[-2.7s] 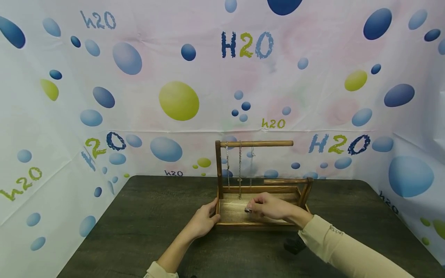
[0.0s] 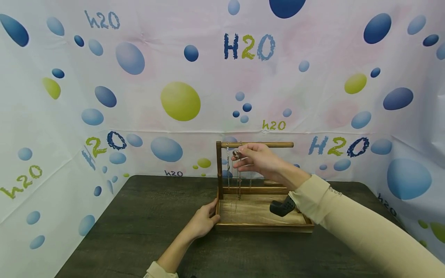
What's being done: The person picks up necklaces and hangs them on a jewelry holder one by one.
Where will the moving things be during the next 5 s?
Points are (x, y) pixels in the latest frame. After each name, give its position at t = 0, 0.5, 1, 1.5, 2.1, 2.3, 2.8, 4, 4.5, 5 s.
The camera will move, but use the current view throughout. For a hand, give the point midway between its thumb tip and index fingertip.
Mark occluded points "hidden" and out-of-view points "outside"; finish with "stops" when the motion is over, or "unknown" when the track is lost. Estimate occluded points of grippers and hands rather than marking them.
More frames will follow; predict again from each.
thin silver necklace with ring pendant: (236, 155) (236, 145) (243, 140) (254, 140) (266, 141) (270, 141) (282, 139) (303, 138) (303, 135) (297, 133)
right hand: (236, 152) (237, 144) (243, 138) (255, 139) (267, 139) (271, 138) (283, 137) (302, 136) (303, 133) (296, 130)

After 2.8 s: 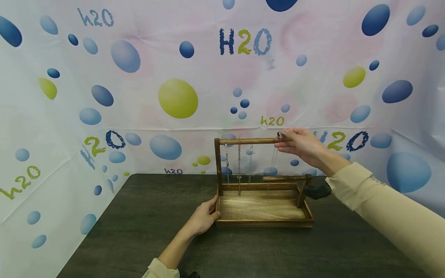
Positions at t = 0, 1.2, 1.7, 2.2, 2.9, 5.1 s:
thin silver necklace with ring pendant: (280, 135) (301, 134) (301, 130) (295, 129) (282, 129) (266, 153)
right hand: (281, 133) (300, 132) (301, 128) (294, 126) (282, 127) (267, 152)

